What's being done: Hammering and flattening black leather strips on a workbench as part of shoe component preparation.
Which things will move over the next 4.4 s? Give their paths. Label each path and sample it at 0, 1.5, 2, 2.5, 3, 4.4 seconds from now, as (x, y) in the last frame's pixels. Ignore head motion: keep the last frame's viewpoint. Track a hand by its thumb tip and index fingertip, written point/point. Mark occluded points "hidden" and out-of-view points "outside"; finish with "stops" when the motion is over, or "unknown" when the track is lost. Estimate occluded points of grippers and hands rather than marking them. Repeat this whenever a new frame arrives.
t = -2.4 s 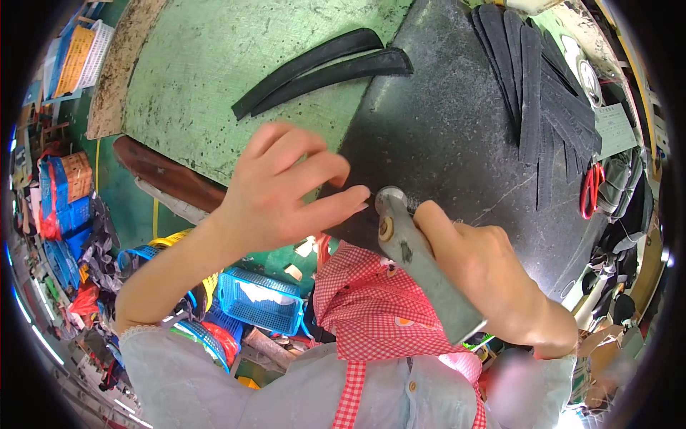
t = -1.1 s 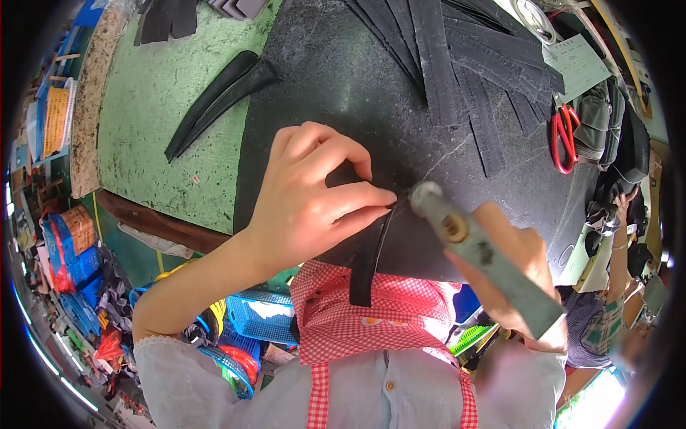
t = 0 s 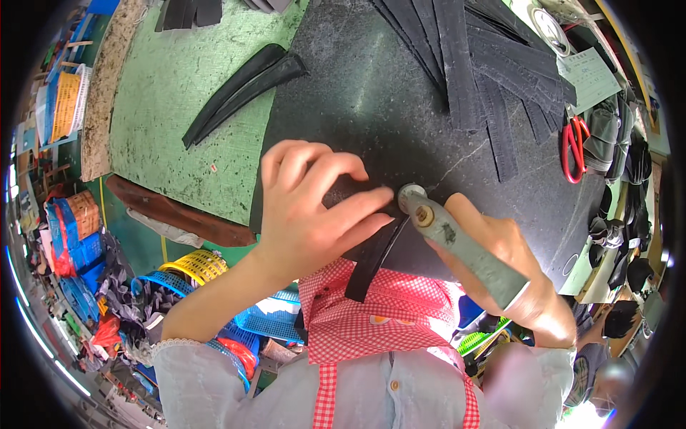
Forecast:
steel hammer with wooden handle: (445, 233) (491, 227) (464, 244) (440, 262) (421, 264) (361, 237)
black leather strip: (384, 232) (393, 225) (386, 209) (365, 182) (343, 203) (309, 225)
left hand: (370, 216)/(380, 205) (383, 210)/(394, 199) (386, 221)/(405, 211) (369, 215)/(386, 205) (352, 222)/(365, 214) (289, 216)/(297, 205)
right hand: (435, 245)/(447, 227) (467, 244)/(484, 235) (458, 250)/(471, 234) (445, 254)/(455, 240) (424, 255)/(439, 239) (354, 243)/(369, 225)

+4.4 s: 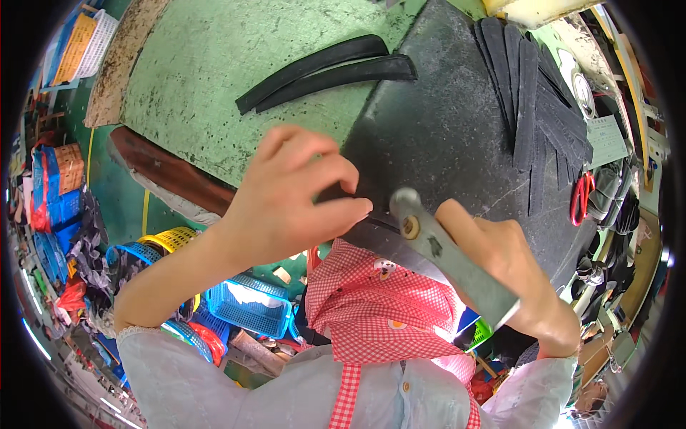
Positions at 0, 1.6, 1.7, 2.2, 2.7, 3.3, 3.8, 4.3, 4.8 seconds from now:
steel hammer with wooden handle: (433, 246) (559, 194) (560, 196) (472, 302) (496, 292) (498, 266) (480, 265) (461, 244) (433, 224)
black leather strip: (375, 226) (347, 78) stops
black leather strip: hidden (538, 129) (533, 162) (429, 234) (437, 231) (419, 210) (407, 202) (403, 212) (380, 203)
left hand: (343, 211)/(364, 203) (507, 128)/(528, 125) (511, 156)/(527, 150) (425, 247)/(464, 232) (434, 241)/(458, 240) (413, 227)/(441, 221) (395, 217)/(422, 214) (368, 203)/(390, 197) (339, 192)/(364, 183)
right hand: (425, 250)/(442, 236) (543, 203)/(545, 184) (542, 204)/(544, 185) (476, 295)/(487, 283) (489, 283)/(499, 275) (485, 270)/(499, 261) (470, 262)/(485, 254) (451, 251)/(467, 235) (425, 238)/(438, 221)

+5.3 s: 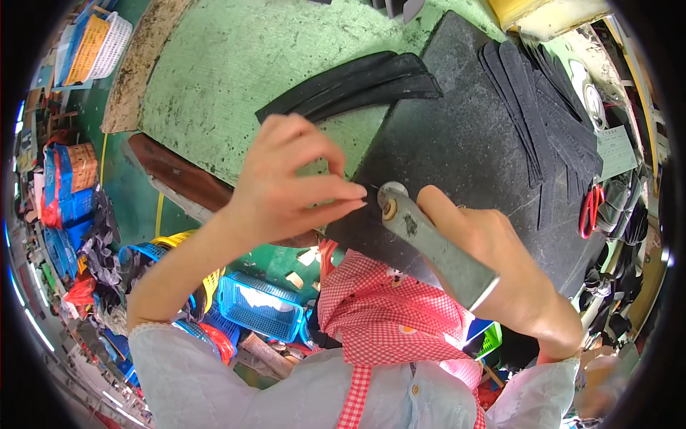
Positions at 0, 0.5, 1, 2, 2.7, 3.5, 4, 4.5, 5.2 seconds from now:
steel hammer with wooden handle: (415, 227) (494, 237) (470, 293) (492, 263) (488, 247) (486, 262) (510, 250) (503, 284) (488, 287)
black leather strip: (372, 210) (424, 230) (442, 257) (440, 257) (432, 256) (425, 261) (440, 246) (445, 230) (420, 229)
left hand: (345, 201)/(357, 194) (384, 196)/(397, 186) (435, 230)/(458, 211) (420, 226)/(439, 222) (418, 231)/(434, 227) (413, 239)/(426, 235) (435, 230)/(444, 225) (434, 241)/(454, 239) (409, 238)/(431, 236)
right hand: (414, 236)/(426, 219) (471, 254)/(481, 247) (468, 292)/(478, 281) (491, 257)/(502, 244) (484, 256)/(497, 244) (480, 261)/(494, 251) (496, 267)/(510, 255) (492, 281)/(505, 270) (481, 275)/(494, 266)

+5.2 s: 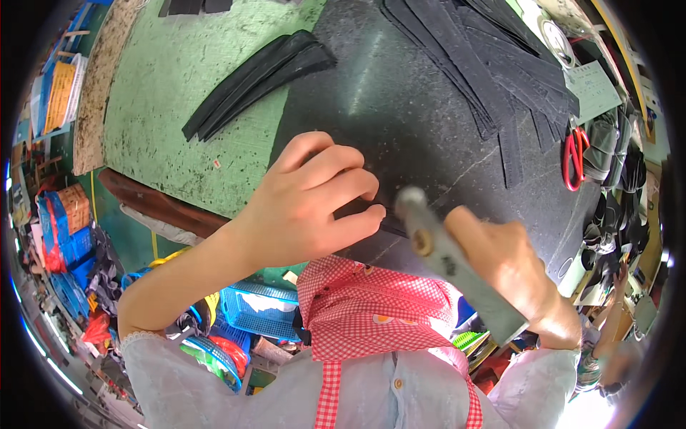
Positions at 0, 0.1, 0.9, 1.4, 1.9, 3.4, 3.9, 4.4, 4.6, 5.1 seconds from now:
steel hammer with wooden handle: (445, 263) (430, 255) (418, 250) (396, 262) (357, 250) (318, 226) (554, 157) (522, 229) (454, 275) (524, 271)
black leather strip: (352, 208) (373, 216) (343, 210) (334, 211) (304, 209) (284, 214) (252, 75) stops
black leather strip: hidden hidden hidden hidden hidden hidden (476, 95) (406, 210) (389, 223) (384, 194)
left hand: (351, 219)/(370, 213) (345, 218)/(365, 210) (328, 213)/(337, 201) (314, 209)/(326, 201) (284, 203)/(291, 191) (348, 274)/(363, 264) (421, 94)/(457, 74) (384, 217)/(418, 191) (387, 226)/(426, 195) (394, 220)/(417, 213)
right hand: (435, 250)/(449, 238) (430, 249)/(446, 237) (419, 236)/(422, 223) (402, 255)/(409, 230) (354, 239)/(370, 218) (322, 223)/(328, 201) (527, 168)/(526, 144) (495, 238)/(505, 221) (456, 271)/(468, 259) (486, 266)/(504, 261)

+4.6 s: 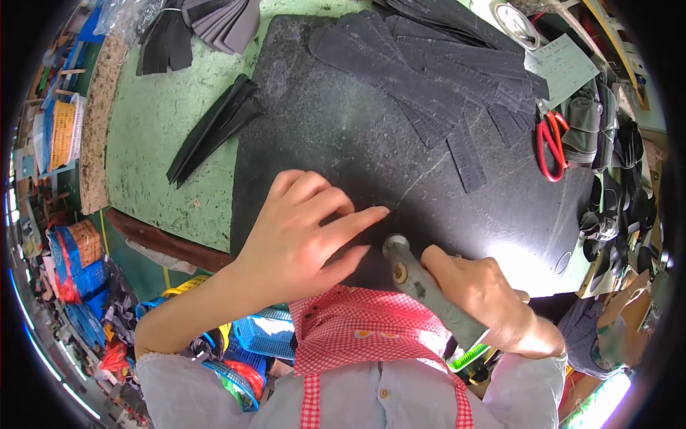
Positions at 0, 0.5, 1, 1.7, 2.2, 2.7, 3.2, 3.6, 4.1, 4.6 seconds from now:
steel hammer with wooden handle: (418, 289) (494, 279) (469, 259) (397, 252) (352, 243) (316, 222) (278, 208) (368, 212) (401, 301) (455, 254)
black leather strip: (348, 243) (343, 216) (352, 230) (337, 231) (308, 222) (282, 211) (269, 219) (307, 206) (347, 260) (341, 267)
left hand: (351, 246)/(380, 213) (357, 240)/(375, 231) (357, 238)/(377, 233) (311, 228)/(321, 219) (283, 216)/(289, 207) (258, 210)/(260, 199) (254, 219)/(247, 211) (282, 199)/(273, 190) (372, 230)/(386, 214) (360, 229)/(378, 225)
right hand: (419, 285)/(432, 272) (451, 277)/(470, 271) (437, 266)/(447, 255) (389, 254)/(406, 245) (347, 245)/(364, 232) (311, 237)/(325, 222) (278, 221)/(291, 208) (354, 239)/(360, 225) (399, 293)/(413, 282) (430, 259)/(447, 250)

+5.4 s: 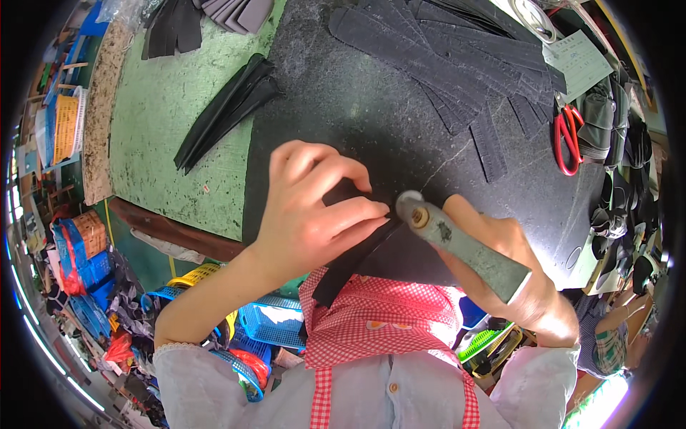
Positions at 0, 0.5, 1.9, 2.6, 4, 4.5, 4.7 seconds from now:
steel hammer with wooden handle: (444, 233) (433, 243) (449, 277) (432, 268) (354, 249) (326, 249) (311, 234)
black leather strip: (362, 247) (364, 247) (401, 233) (355, 211) (310, 217) (299, 238) (291, 226)
left hand: (367, 218)/(377, 205) (366, 221)/(371, 211) (378, 227)/(398, 220) (346, 220)/(364, 212) (288, 219)/(294, 209) (283, 249)/(295, 230) (344, 286)/(358, 269)
right hand: (436, 240)/(448, 230) (431, 242)/(442, 232) (453, 263)/(468, 252) (423, 259)/(439, 247) (353, 244)/(364, 224) (335, 245)/(336, 218) (320, 243)/(322, 217)

